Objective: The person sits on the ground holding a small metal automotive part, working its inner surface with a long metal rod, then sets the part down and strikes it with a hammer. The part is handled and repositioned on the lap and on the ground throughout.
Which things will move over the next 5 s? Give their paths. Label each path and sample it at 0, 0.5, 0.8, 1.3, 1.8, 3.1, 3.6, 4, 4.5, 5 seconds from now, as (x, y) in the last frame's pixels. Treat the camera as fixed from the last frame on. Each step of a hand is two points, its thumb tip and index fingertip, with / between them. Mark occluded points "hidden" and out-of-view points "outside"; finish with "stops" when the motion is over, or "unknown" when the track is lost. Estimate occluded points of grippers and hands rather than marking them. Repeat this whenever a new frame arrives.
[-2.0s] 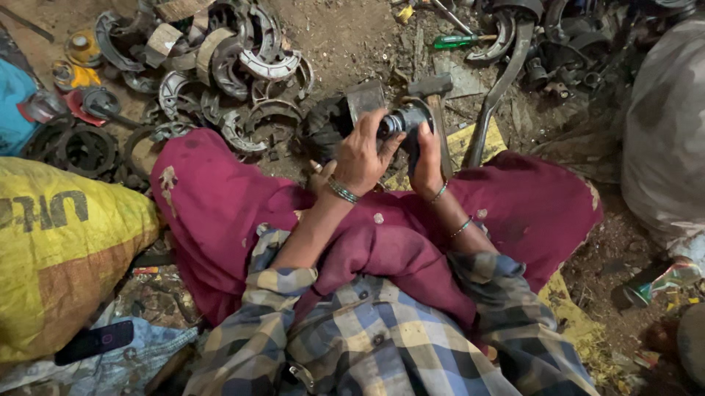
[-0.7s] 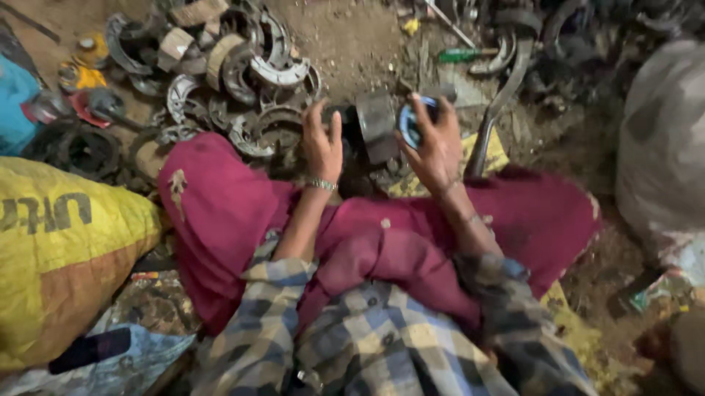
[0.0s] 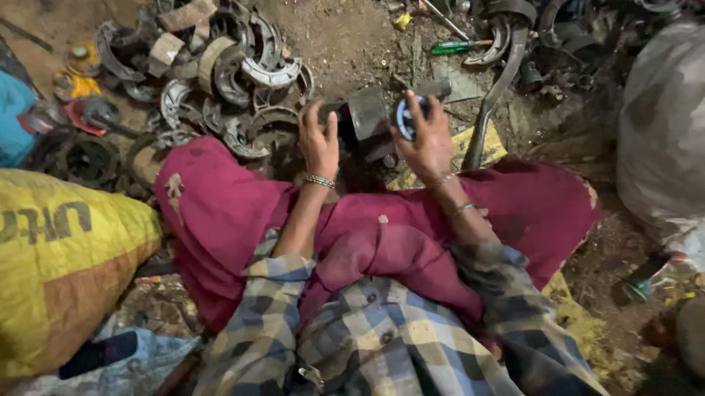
blue-grey metal automotive part with a spout: (410, 117) (427, 115) (416, 116) (430, 105) (421, 119) (424, 146) (425, 147) (426, 151) (428, 153) (424, 147)
left hand: (331, 113)/(321, 100) (342, 124)/(327, 108) (347, 130)/(330, 106) (345, 133)/(332, 112) (420, 146)/(405, 101) (409, 143)/(405, 118) (435, 187)/(421, 112) (436, 183)/(422, 116) (434, 183)/(429, 119) (431, 177)/(419, 114)
right hand: (396, 129)/(416, 88) (408, 121)/(446, 86) (403, 134)/(426, 87) (428, 121)/(448, 87) (454, 111)/(423, 102) (445, 114)/(408, 133) (446, 120)/(419, 122) (450, 124)/(425, 120) (450, 122)/(423, 127) (422, 162)/(436, 116)

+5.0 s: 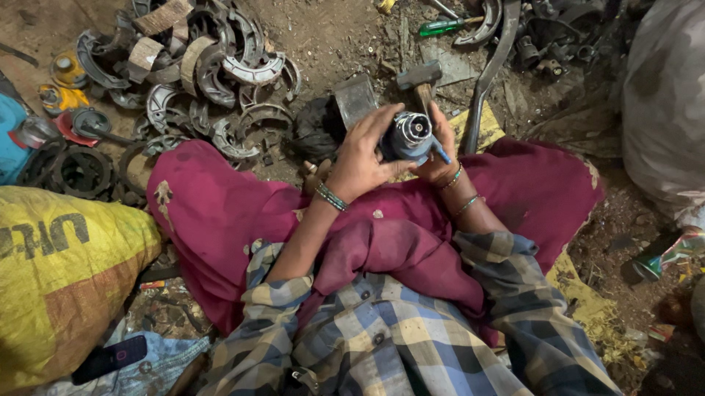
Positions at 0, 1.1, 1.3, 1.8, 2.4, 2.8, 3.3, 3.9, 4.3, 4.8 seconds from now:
blue-grey metal automotive part with a spout: (409, 136) (404, 124) (380, 116) (402, 109) (376, 118) (375, 119) (392, 127) (376, 145) (319, 126) (270, 111)
left hand: (417, 168)/(399, 104) (337, 135)/(312, 106) (330, 126)/(306, 105) (328, 128)/(308, 107) (329, 129)/(310, 108) (332, 128)/(312, 107) (362, 138)/(343, 105) (360, 153)/(361, 138) (294, 138)/(345, 133) (255, 129)/(286, 104)
right hand: (409, 152)/(422, 103) (395, 141)/(427, 97) (373, 135)/(376, 89) (389, 117)/(421, 81) (378, 129)/(397, 86) (375, 133)/(380, 88) (421, 105)/(381, 110) (391, 128)/(357, 136) (385, 130)/(380, 147) (368, 185)/(380, 177)

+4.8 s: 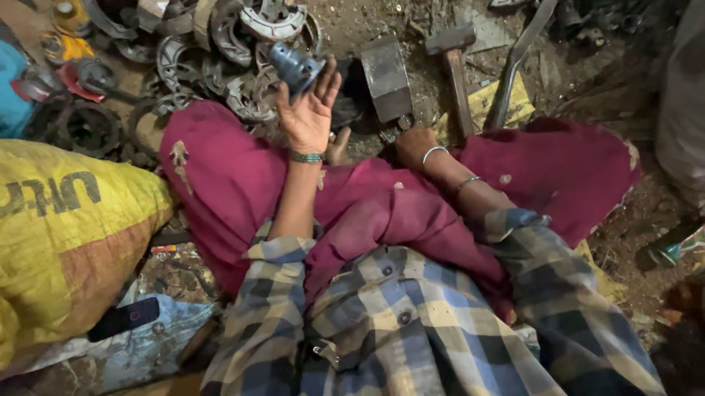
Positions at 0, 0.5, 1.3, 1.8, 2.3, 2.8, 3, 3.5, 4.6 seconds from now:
blue-grey metal automotive part with a spout: (296, 68) (303, 91) (279, 97) (302, 106) (310, 108) (306, 99) (308, 104) (309, 103) (289, 96)
long thin metal rod (screwdriver): hidden (399, 147) (390, 146) (381, 145) (384, 147) (365, 144) (374, 147) (369, 144) (361, 144)
left hand: (279, 87)/(313, 62) (292, 95)/(304, 73) (235, 90)/(266, 63) (260, 79)/(308, 68) (268, 76)/(315, 78) (277, 79)/(314, 75) (278, 71)/(314, 77) (269, 74)/(297, 79) (244, 78)/(263, 65)
right hand: (390, 156)/(402, 148) (399, 159)/(417, 151) (437, 127)/(442, 119) (424, 175)/(423, 156) (425, 176)/(426, 160) (396, 181)/(395, 161) (411, 181)/(404, 157) (395, 176)/(391, 154) (398, 184)/(395, 162)

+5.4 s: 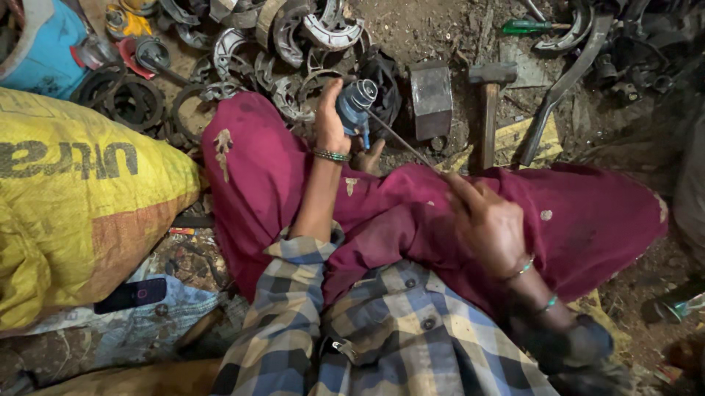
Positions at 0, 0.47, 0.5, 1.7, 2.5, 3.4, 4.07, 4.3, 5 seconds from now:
blue-grey metal automotive part with a spout: (356, 105) (351, 106) (352, 106) (347, 101) (330, 101) (322, 97) (330, 101) (340, 98) (343, 96)
long thin metal rod (screwdriver): (419, 156) (418, 154) (420, 154) (403, 151) (384, 156) (386, 164) (394, 163) (397, 158) (396, 153)
left hand: (334, 76)/(342, 73) (327, 76)/(342, 75) (330, 76)/(346, 75) (324, 79)/(333, 69) (304, 76)/(312, 77) (295, 79)/(316, 64) (299, 72)/(326, 70) (327, 79)/(334, 61) (327, 78)/(338, 66)
right hand: (451, 198)/(453, 177) (447, 194)/(444, 171) (452, 194)/(449, 172) (425, 187)/(426, 166) (397, 188)/(403, 169) (413, 204)/(416, 183) (423, 201)/(424, 182) (423, 198)/(425, 177) (419, 195)/(421, 176)

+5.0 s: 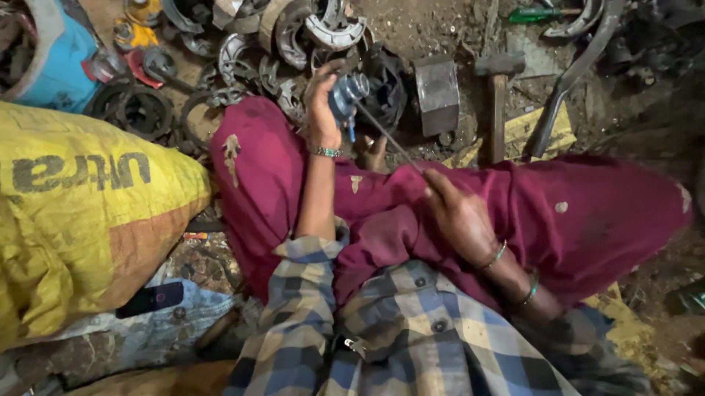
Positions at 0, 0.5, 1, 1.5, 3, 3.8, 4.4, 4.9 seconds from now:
blue-grey metal automotive part with a spout: (347, 97) (404, 114) (333, 93) (333, 96) (332, 94) (324, 87) (339, 98) (335, 96)
long thin metal rod (screwdriver): (402, 152) (395, 88) (399, 160) (399, 164) (396, 161) (381, 145) (419, 102) (392, 157)
left hand: (330, 80)/(341, 66) (382, 102)/(379, 84) (306, 79)/(322, 61) (306, 82)/(329, 61) (306, 78)/(322, 64) (316, 75)/(312, 71) (327, 83)/(331, 79) (309, 82)/(319, 58)
right hand: (427, 194)/(429, 174) (407, 152)/(399, 148) (426, 203)/(427, 183) (428, 206)/(430, 185) (420, 200)/(422, 181) (398, 180)/(404, 166) (429, 155)/(429, 144) (418, 196)/(418, 177)

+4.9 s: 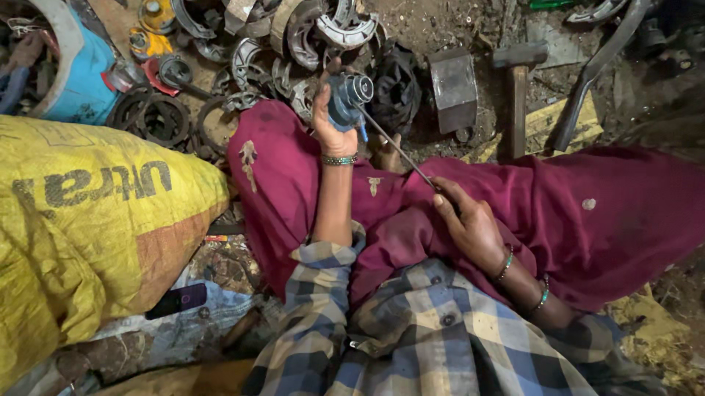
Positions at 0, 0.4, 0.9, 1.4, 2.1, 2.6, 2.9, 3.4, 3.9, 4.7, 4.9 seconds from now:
blue-grey metal automotive part with a spout: (349, 99) (349, 101) (354, 93) (393, 110) (379, 128) (415, 153) (432, 137) (440, 122) (380, 104) (375, 113) (377, 114)
long thin metal rod (screwdriver): (410, 161) (415, 165) (406, 163) (414, 140) (427, 103) (420, 96) (462, 94) (480, 85) (443, 153) (425, 165) (434, 174)
left hand: (323, 87)/(333, 61) (321, 89)/(344, 57) (336, 85)/(345, 57) (394, 104)/(388, 80) (360, 102)/(399, 100) (407, 104)/(434, 121) (398, 98)/(439, 114) (433, 116)/(432, 94) (361, 97)/(356, 77) (381, 116)/(364, 90) (384, 124)/(366, 93)
right hand: (437, 200)/(436, 180) (447, 201)/(435, 185) (435, 194)/(421, 193) (480, 155)/(479, 140) (434, 171)/(449, 148) (425, 170)/(439, 118) (450, 140)/(453, 117) (447, 135)/(464, 114) (467, 202)/(468, 171) (454, 221)/(449, 191) (468, 229)/(457, 200)

